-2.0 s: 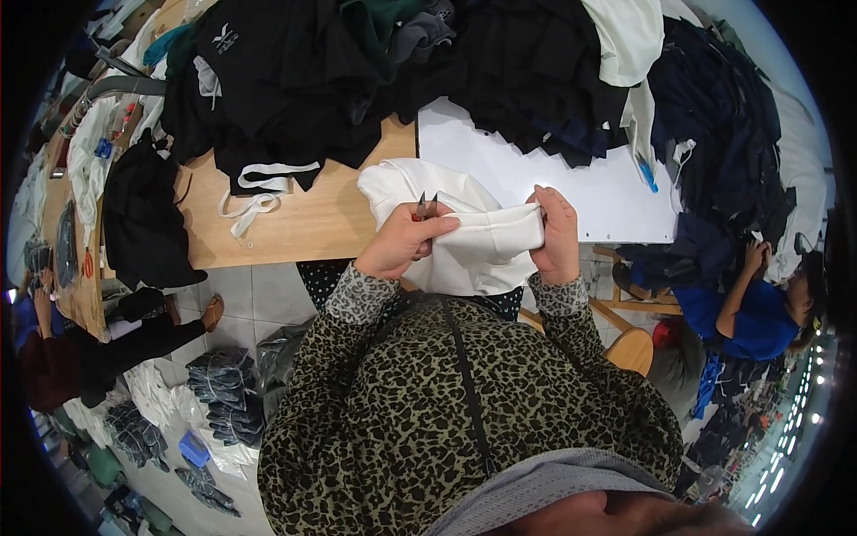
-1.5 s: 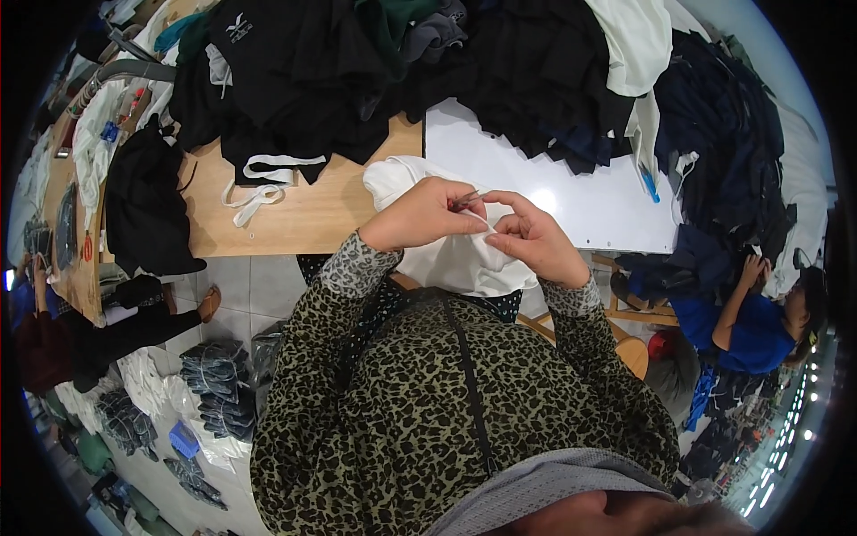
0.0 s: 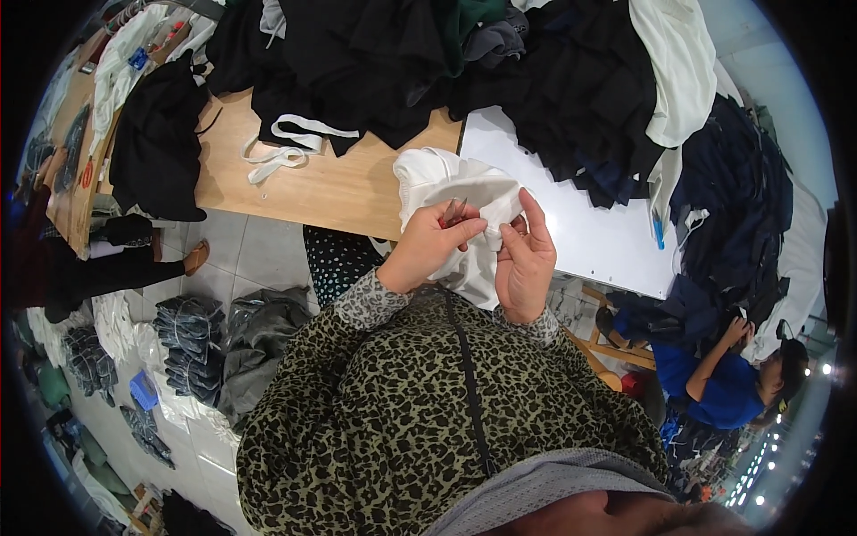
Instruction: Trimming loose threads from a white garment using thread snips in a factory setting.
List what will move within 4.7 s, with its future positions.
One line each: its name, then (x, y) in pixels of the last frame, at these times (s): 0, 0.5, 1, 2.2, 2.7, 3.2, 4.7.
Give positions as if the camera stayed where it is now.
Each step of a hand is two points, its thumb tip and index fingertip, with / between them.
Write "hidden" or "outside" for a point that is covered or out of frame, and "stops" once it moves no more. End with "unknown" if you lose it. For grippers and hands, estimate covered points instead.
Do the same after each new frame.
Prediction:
white garment: (469, 212) (473, 203) (485, 216) (484, 229) (503, 218) (498, 221) (499, 211)
red-handled thread snips: (453, 213) (471, 215) (460, 201) (463, 202) (488, 231) hidden (476, 235)
left hand: (482, 222)/(482, 222) (498, 223)/(501, 225) (490, 202)/(490, 208) (487, 212)/(503, 180) (493, 250)/(510, 243) (465, 263)/(492, 245) (499, 236)/(500, 227)
right hand: (503, 228)/(521, 190) (524, 226)/(553, 191) (519, 238)/(553, 194) (517, 246)/(526, 201) (563, 239)/(560, 227) (550, 240)/(559, 214) (515, 246)/(539, 205)

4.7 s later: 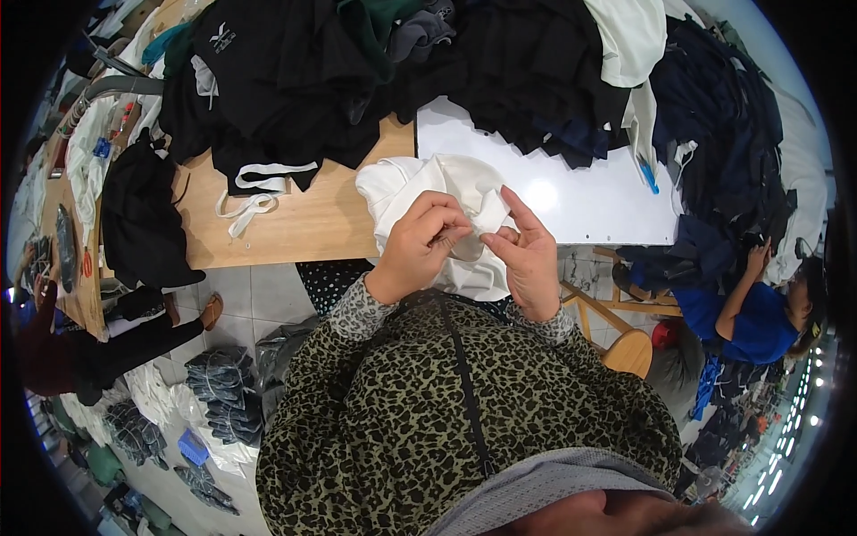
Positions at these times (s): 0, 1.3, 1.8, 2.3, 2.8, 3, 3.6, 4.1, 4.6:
white garment: (459, 208) (445, 213) (447, 210) (451, 209) (461, 221) (455, 220) (446, 223) (449, 212) (451, 208)
red-handled thread snips: (441, 239) (461, 223) (442, 237) (458, 235) (439, 215) (440, 213) (449, 213) (448, 257) (445, 234)
left hand: (465, 233)/(462, 224) (483, 218)/(480, 213) (455, 259)/(456, 211) (461, 249)/(450, 223) (457, 228)/(445, 190) (472, 220)/(460, 194) (476, 216)/(468, 193) (444, 248)/(449, 230) (463, 233)/(463, 219)
right hand: (484, 238)/(502, 188) (480, 233)/(475, 213) (497, 212)/(489, 217) (495, 213)/(488, 216) (503, 215)/(508, 196) (485, 231)/(504, 194) (484, 245)/(484, 230) (503, 217)/(505, 187) (491, 224)/(508, 185)

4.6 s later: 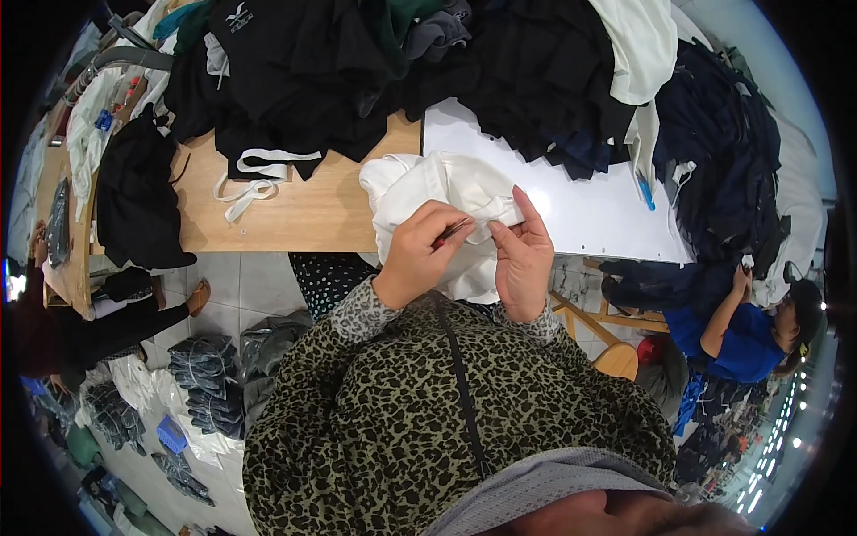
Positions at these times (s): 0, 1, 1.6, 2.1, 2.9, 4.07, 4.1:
red-handled thread snips: (449, 233) (465, 243) (469, 229) (462, 228) (457, 229) (441, 217) (440, 216)
left hand: (466, 233)/(468, 219) (472, 231)/(473, 235) (473, 226)/(476, 230) (463, 224)/(466, 231) (481, 228)/(475, 213) (467, 211)/(465, 210) (468, 213)/(465, 210)
right hand: (494, 226)/(513, 190) (494, 218)/(503, 188) (495, 218)/(504, 188) (494, 219)/(501, 191) (493, 222)/(501, 192) (485, 225)/(493, 196) (485, 225)/(493, 196)

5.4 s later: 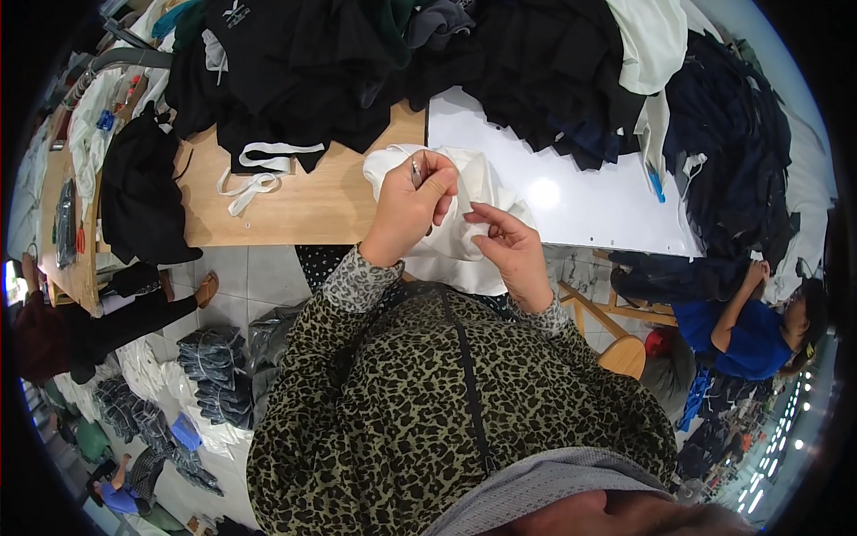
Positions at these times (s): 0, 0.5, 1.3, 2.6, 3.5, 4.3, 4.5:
red-handled thread snips: (418, 178) (436, 229) (446, 248) hidden (428, 244) stops
left hand: (452, 170)/(451, 177) (468, 243)/(463, 205) (465, 247)/(462, 230) (476, 233)/(479, 229) (476, 210)/(480, 214) stops
right hand: (473, 243)/(469, 206) (489, 226)/(497, 194) (514, 216)/(524, 202) (495, 228)/(495, 192) (504, 216)/(495, 193) (494, 232)/(484, 194) (496, 226)/(484, 201)

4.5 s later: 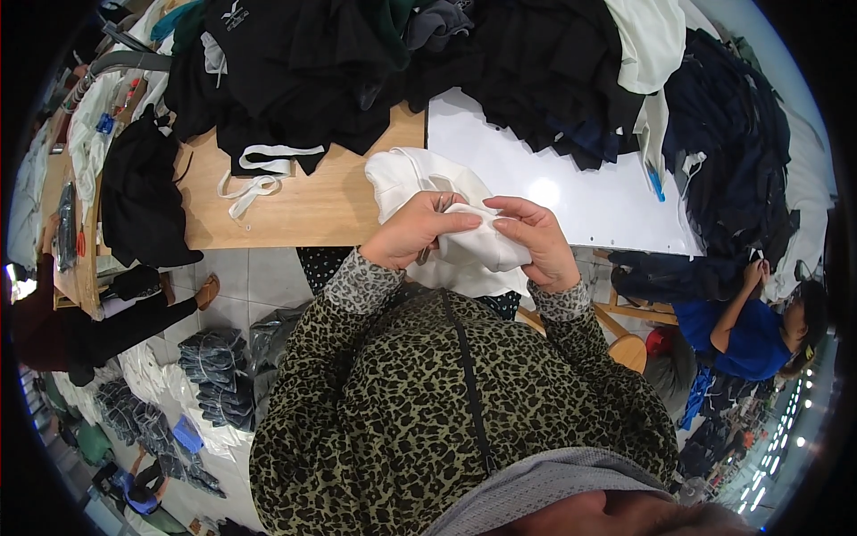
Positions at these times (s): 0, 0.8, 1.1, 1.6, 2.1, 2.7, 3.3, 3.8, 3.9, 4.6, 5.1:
white garment: (462, 225) (457, 218) (456, 216) (454, 216) (455, 217) (461, 221) (455, 213) (454, 214) (454, 214) (461, 225) (459, 204)
red-handled thread snips: (427, 247) hidden hidden hidden hidden hidden (454, 234) (461, 237) (461, 237) (464, 205) (469, 259)
left hand: (474, 213)/(477, 216) (479, 230)/(475, 225) (477, 226)/(474, 218) (473, 219)/(469, 214) (468, 222)/(464, 221) (459, 213)/(456, 188) (462, 252)/(453, 226) (466, 255)/(460, 234) (466, 254)/(459, 234) (480, 237)/(489, 222) (470, 259)/(479, 236)
right hand: (498, 227)/(485, 201) (496, 211)/(486, 197) (499, 210)/(491, 194) (491, 221)/(478, 206) (488, 216)/(480, 198) (486, 216)/(479, 212) (491, 211)/(483, 213) unknown

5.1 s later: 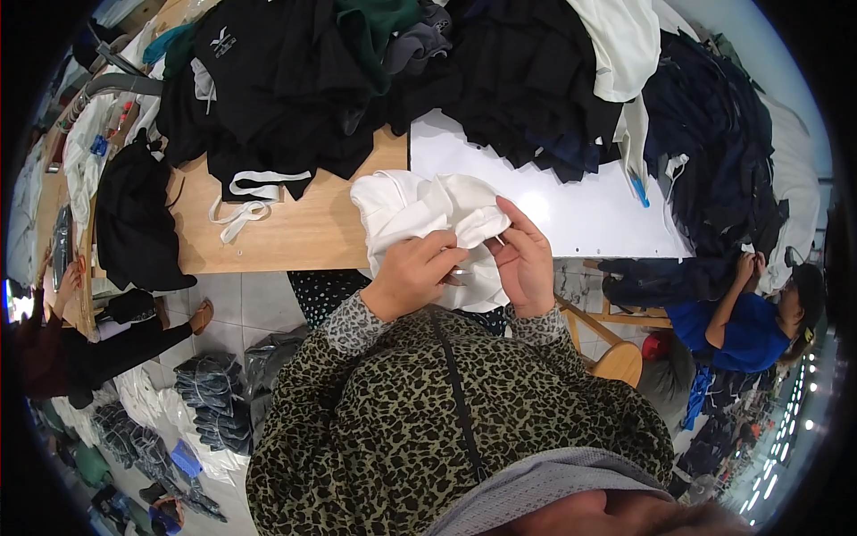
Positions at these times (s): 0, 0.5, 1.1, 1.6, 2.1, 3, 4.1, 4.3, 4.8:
red-handled thread snips: (454, 276) (448, 280) (423, 236) (432, 227) (435, 226) (439, 231) (435, 229) stops
left hand: (455, 276)/(462, 254) (450, 279)/(459, 254) (457, 236)/(461, 222) (461, 228)/(461, 232) (464, 230)/(463, 235) (466, 232)/(466, 237) (462, 234)/(461, 236) (461, 231)/(459, 235) (454, 232)/(453, 234)
right hand: (504, 225)/(498, 197) (498, 228)/(501, 189) (489, 236)/(503, 188) (488, 240)/(515, 188) (482, 242)/(515, 187) (486, 237)/(513, 191) (484, 241)/(512, 190) (484, 241)/(514, 190) (494, 232)/(512, 191)

